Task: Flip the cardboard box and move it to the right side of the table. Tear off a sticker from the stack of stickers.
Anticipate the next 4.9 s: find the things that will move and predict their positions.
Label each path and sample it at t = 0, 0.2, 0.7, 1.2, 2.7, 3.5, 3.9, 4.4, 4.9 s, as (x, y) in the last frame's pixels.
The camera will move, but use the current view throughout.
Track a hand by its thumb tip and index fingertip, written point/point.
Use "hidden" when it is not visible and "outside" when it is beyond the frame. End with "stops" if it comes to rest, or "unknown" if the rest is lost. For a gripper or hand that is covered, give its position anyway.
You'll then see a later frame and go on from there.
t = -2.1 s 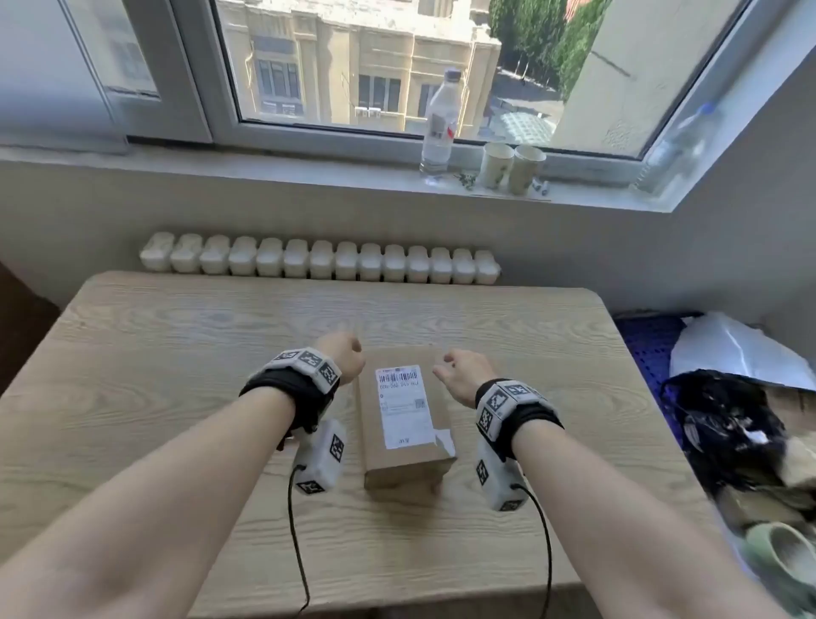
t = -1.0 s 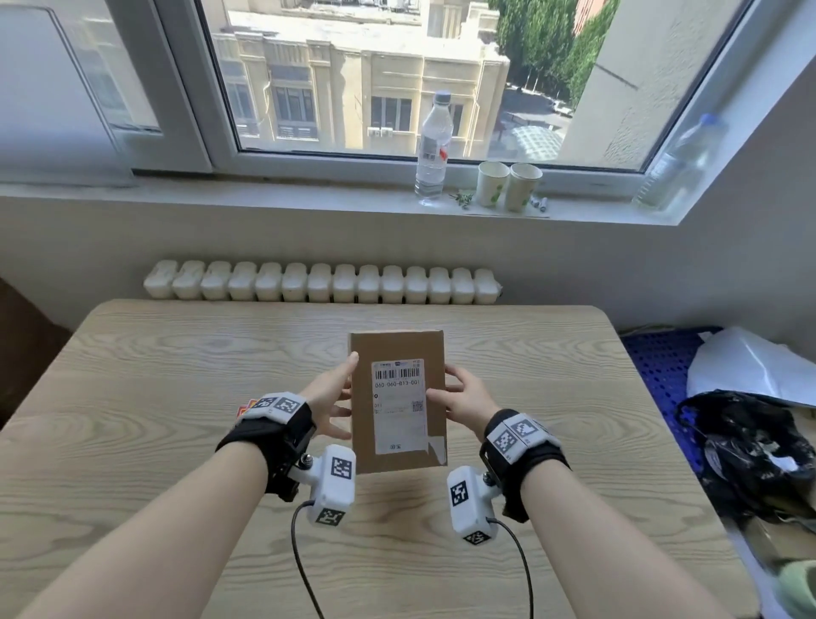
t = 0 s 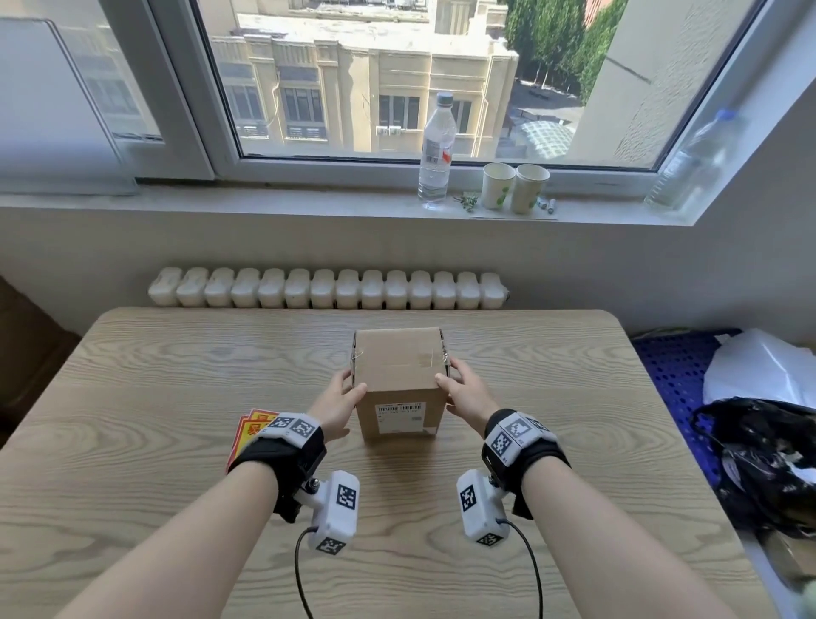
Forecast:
yellow and red fragile sticker: (252, 434) (252, 434) (252, 434) (252, 434) (255, 411) (278, 388) (271, 388) (284, 360) (278, 360)
white sticker backing paper: hidden hidden hidden hidden hidden hidden hidden (279, 363) (255, 370)
left hand: (365, 384)/(356, 368) (364, 384)/(357, 365) (268, 390)/(280, 363) (193, 443)/(213, 425) (242, 394)/(243, 372) (269, 348)/(270, 364) (282, 341)/(285, 353) (257, 356)/(255, 368) (222, 385)/(220, 384)
right hand: (434, 377)/(436, 358) (435, 375)/(446, 352) (355, 360)/(356, 337) (253, 427)/(261, 410) (270, 398)/(269, 397) (283, 369)/(268, 350) (283, 349)/(282, 351) (299, 344)/(293, 349) (302, 341)/(294, 348)

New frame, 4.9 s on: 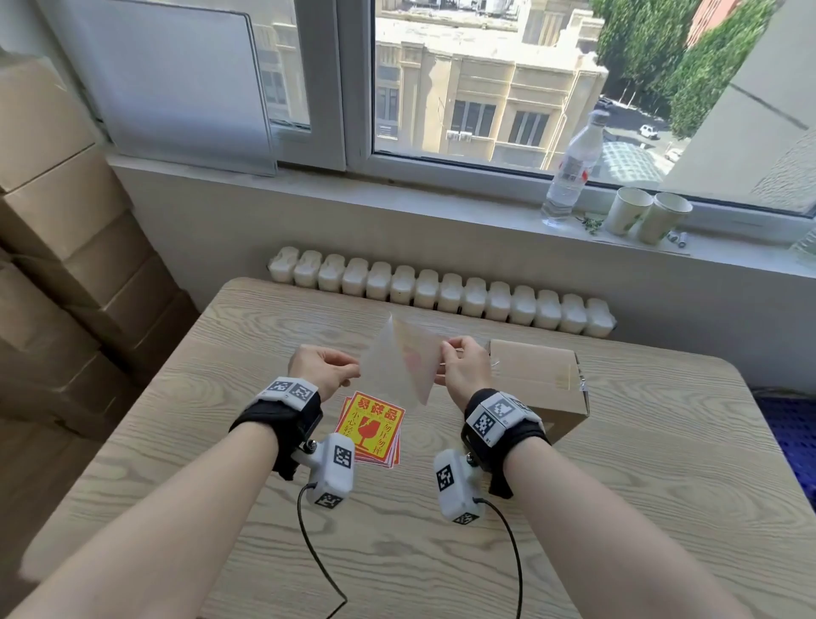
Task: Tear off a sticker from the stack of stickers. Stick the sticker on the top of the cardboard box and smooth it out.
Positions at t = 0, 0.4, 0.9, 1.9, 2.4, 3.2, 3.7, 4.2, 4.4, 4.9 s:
yellow and red fragile sticker: (421, 357) (421, 365) (426, 392) (456, 283) (523, 294) (539, 359) (547, 369) stops
white sticker backing paper: (386, 361) (371, 387) (364, 425) (393, 439) stops
left hand: (361, 371)/(359, 370) (339, 403)/(338, 403) (333, 437)/(334, 435) (449, 291)/(439, 305) (489, 297)/(485, 302) (513, 377)/(500, 369) (519, 382)/(495, 370) (516, 385)/(498, 374) (517, 386)/(506, 382) (527, 349)/(521, 328)
right hand: (441, 342)/(436, 348) (445, 343)/(442, 350) (438, 369)/(438, 375) (442, 307)/(440, 305) (555, 312)/(562, 317) (561, 363)/(567, 366) (572, 369)/(576, 366) (572, 373)/(575, 367) (571, 373)/(574, 367) (560, 359)/(556, 340)

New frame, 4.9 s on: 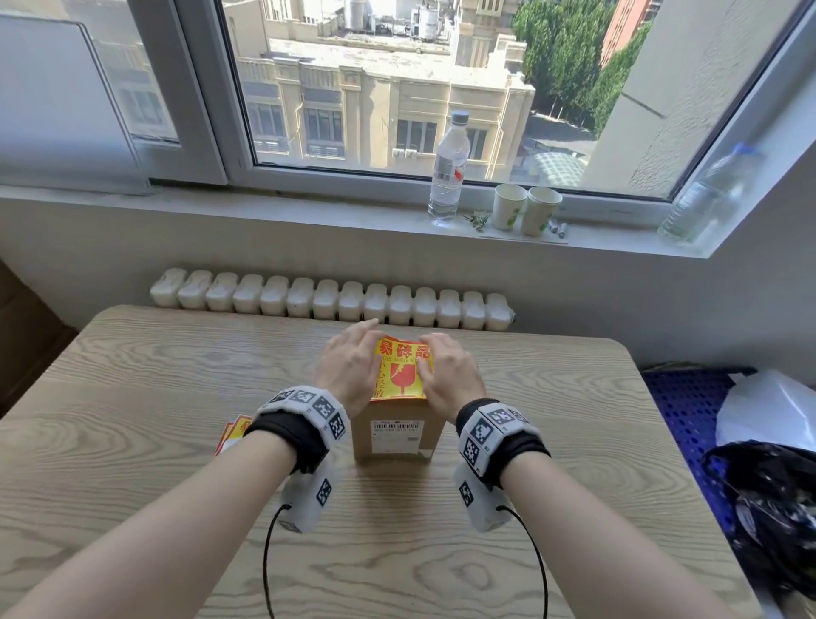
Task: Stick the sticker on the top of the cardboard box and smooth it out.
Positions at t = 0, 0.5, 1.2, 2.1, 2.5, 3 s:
left hand: (383, 347)/(382, 326) (395, 373)/(384, 336) (392, 395)/(382, 344) (395, 371)/(390, 335) (386, 372)/(380, 333) (388, 408)/(387, 367)
right hand: (419, 353)/(420, 335) (401, 368)/(410, 336) (401, 390)/(409, 343) (409, 365)/(412, 334) (420, 366)/(423, 334) (413, 407)/(412, 361)

